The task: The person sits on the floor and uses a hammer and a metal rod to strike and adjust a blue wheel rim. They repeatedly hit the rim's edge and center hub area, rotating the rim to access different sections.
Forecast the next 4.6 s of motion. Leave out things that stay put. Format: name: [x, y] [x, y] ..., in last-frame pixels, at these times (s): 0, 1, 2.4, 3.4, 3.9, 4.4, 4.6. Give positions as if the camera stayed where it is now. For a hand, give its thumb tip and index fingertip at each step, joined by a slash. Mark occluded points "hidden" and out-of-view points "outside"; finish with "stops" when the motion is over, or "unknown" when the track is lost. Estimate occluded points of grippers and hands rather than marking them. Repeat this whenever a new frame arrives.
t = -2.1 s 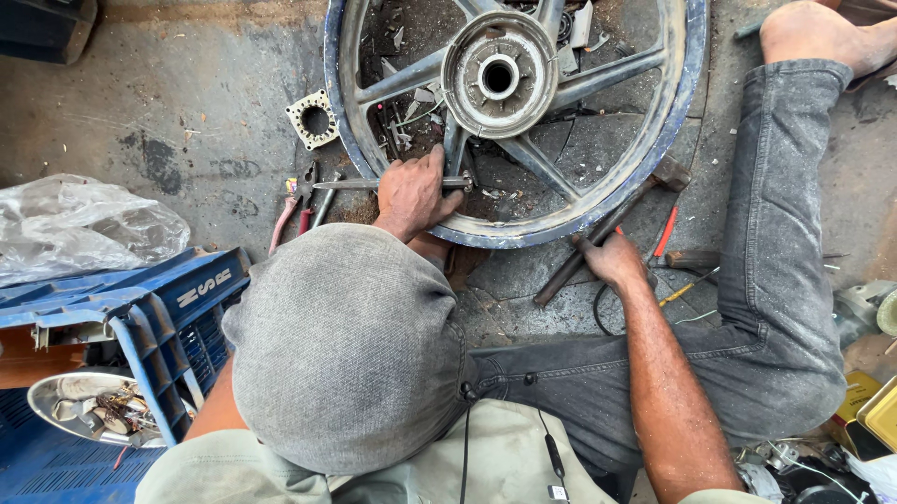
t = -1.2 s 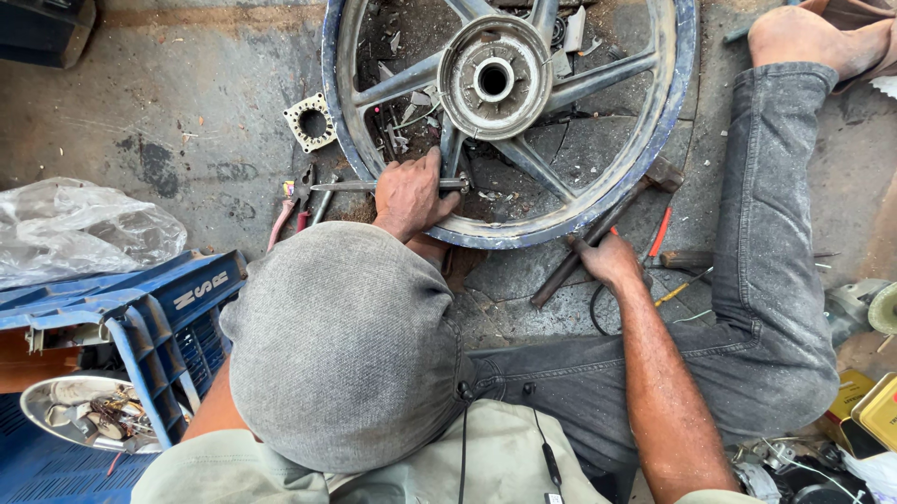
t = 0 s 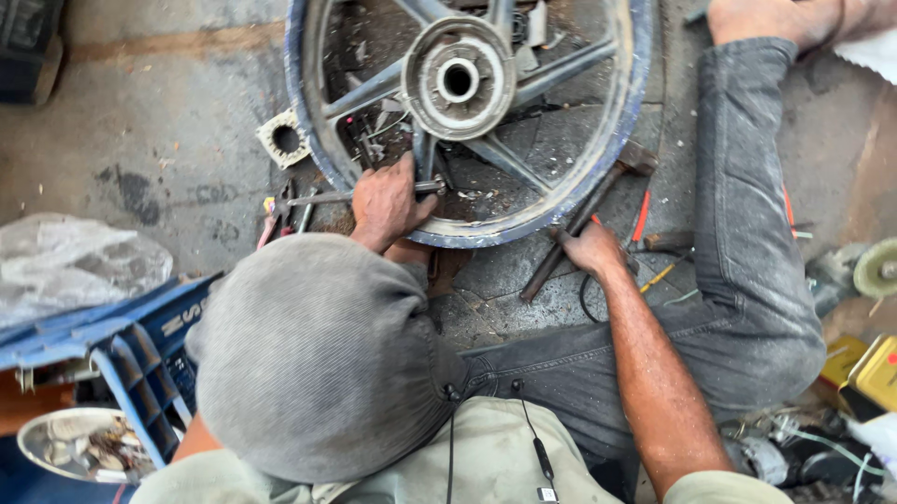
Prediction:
blue spoked wheel rim: [458, 80] [423, 84] [426, 85] [440, 82] [448, 78] stops
small hammer with blue metal handle: [367, 193] [354, 198] [348, 199] [355, 194] [358, 191] [373, 186] [373, 183]
left hand: [433, 200]/[404, 166] [411, 201]/[386, 169] [412, 202]/[387, 162] [422, 200]/[394, 167] stops
right hand: [549, 231]/[570, 231] [563, 206]/[584, 215] [559, 213]/[569, 218] [550, 214]/[557, 215] [550, 212]/[558, 201] [550, 210]/[560, 197] [550, 208]/[562, 194]

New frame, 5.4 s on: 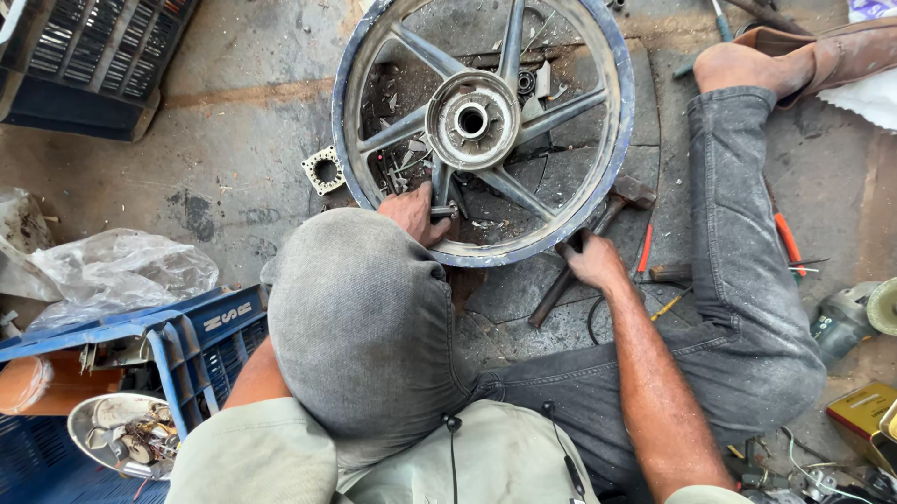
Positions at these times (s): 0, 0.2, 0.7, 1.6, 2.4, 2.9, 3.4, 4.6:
small hammer with blue metal handle: [399, 214] [399, 215] [387, 219] [387, 218] [380, 217] [464, 228] [496, 226] [499, 223]
left hand: [447, 224]/[424, 202] [447, 224]/[424, 203] [448, 226]/[424, 203] [446, 227]/[422, 203] [434, 225]/[418, 207] [469, 200]/[480, 222] [381, 191]/[393, 144] [388, 137]/[416, 122]
right hand: [557, 244]/[574, 234] [559, 245]/[572, 232] [558, 250]/[569, 237] [555, 250]/[568, 238] [554, 246]/[565, 237] [484, 300]/[482, 266] [497, 267]/[503, 268] [507, 258]/[518, 254]

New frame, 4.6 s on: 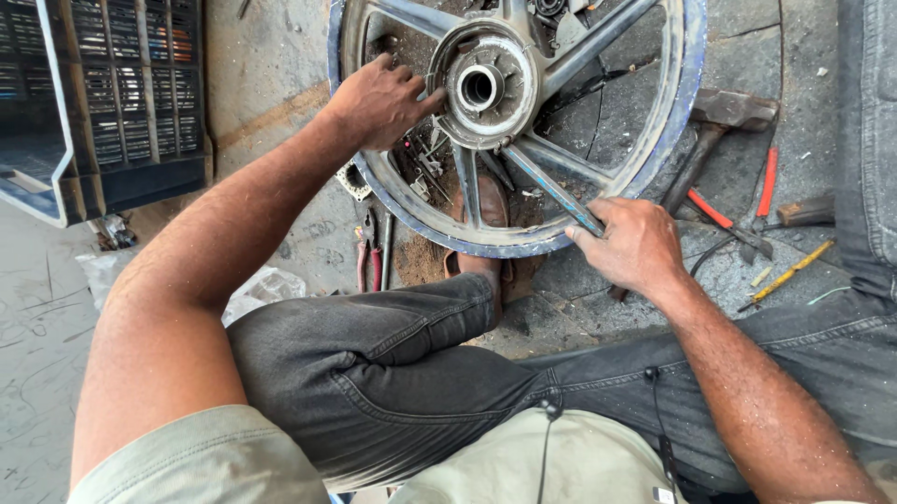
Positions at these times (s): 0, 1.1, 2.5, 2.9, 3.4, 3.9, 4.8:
small hammer with blue metal handle: [555, 192] [553, 191] [571, 159] [576, 153] [575, 155] [576, 154] [606, 142]
left hand: [413, 118]/[442, 88] [425, 131]/[440, 104] [465, 180]/[484, 130] [479, 189]/[489, 127] [494, 189]/[502, 124] [496, 189]/[510, 107] [377, 148]/[344, 129]
right hand: [570, 233]/[587, 223] [571, 234]/[589, 225] [578, 213]/[591, 205] [579, 209]/[593, 208] [579, 210]/[585, 194] [580, 210]/[586, 193] [602, 201]/[610, 207]

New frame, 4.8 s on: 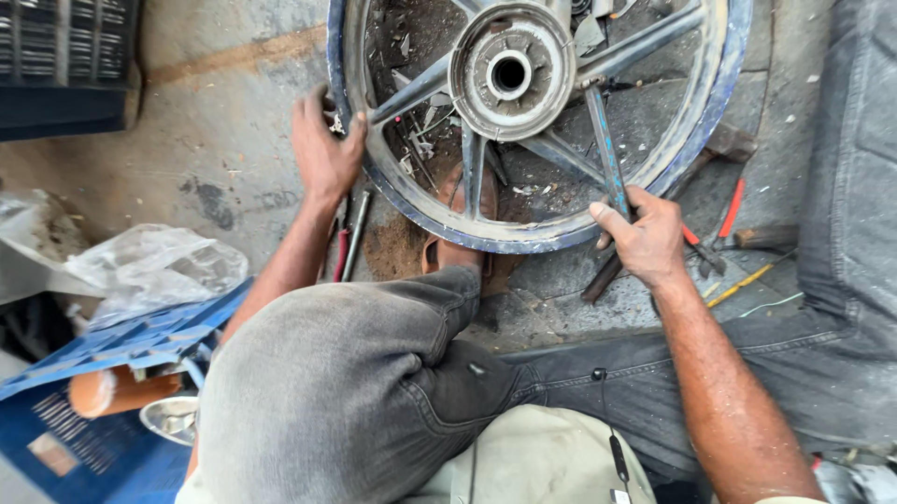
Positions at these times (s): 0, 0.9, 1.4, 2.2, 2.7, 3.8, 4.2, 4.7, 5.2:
blue spoked wheel rim: [510, 73] [533, 88] [535, 85] [536, 87] [537, 85] [527, 82] [517, 81] [506, 80] [501, 80]
small hammer with blue metal handle: [607, 151] [644, 143] [645, 137] [646, 136] [644, 135] [637, 132] [631, 131] [619, 134] [612, 135]
left hand: [360, 117]/[323, 87] [355, 132]/[338, 146] [357, 133]/[341, 149] [359, 130]/[342, 147] [360, 122]/[355, 130] [354, 112]/[340, 121] [349, 107]/[311, 97] [343, 111]/[319, 89] [340, 106]/[337, 92]
right hand: [596, 208]/[600, 213] [628, 189]/[631, 190] [629, 185]/[633, 187] [630, 185]/[635, 187] [629, 186]/[633, 187] [623, 182]/[631, 186] [617, 183]/[629, 189] [609, 190]/[622, 188] [608, 194]/[622, 185]

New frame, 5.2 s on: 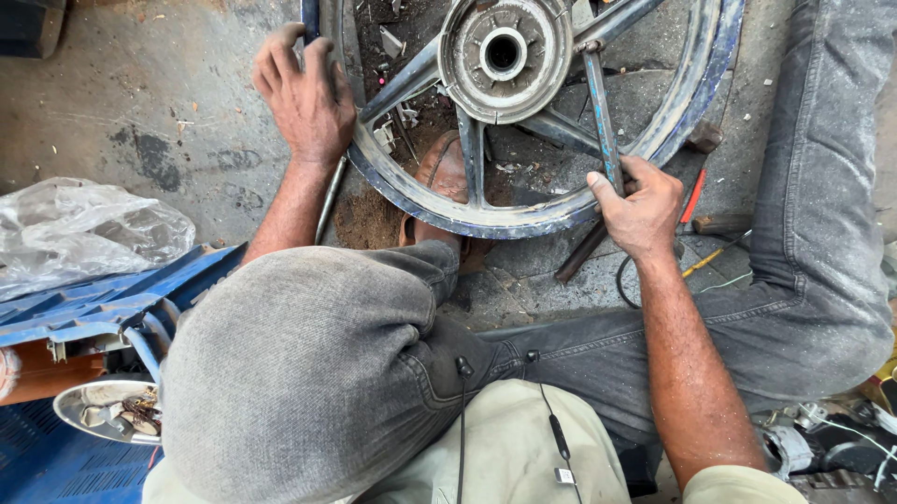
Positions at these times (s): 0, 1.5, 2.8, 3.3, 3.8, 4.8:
small hammer with blue metal handle: [603, 119] [628, 117] [616, 111] [612, 115] [605, 119] [602, 120]
left hand: [327, 61]/[325, 45] [420, 97]/[447, 65] [441, 96]/[450, 81] [441, 125]/[450, 84] [453, 186]/[445, 152] [458, 147]/[433, 109]

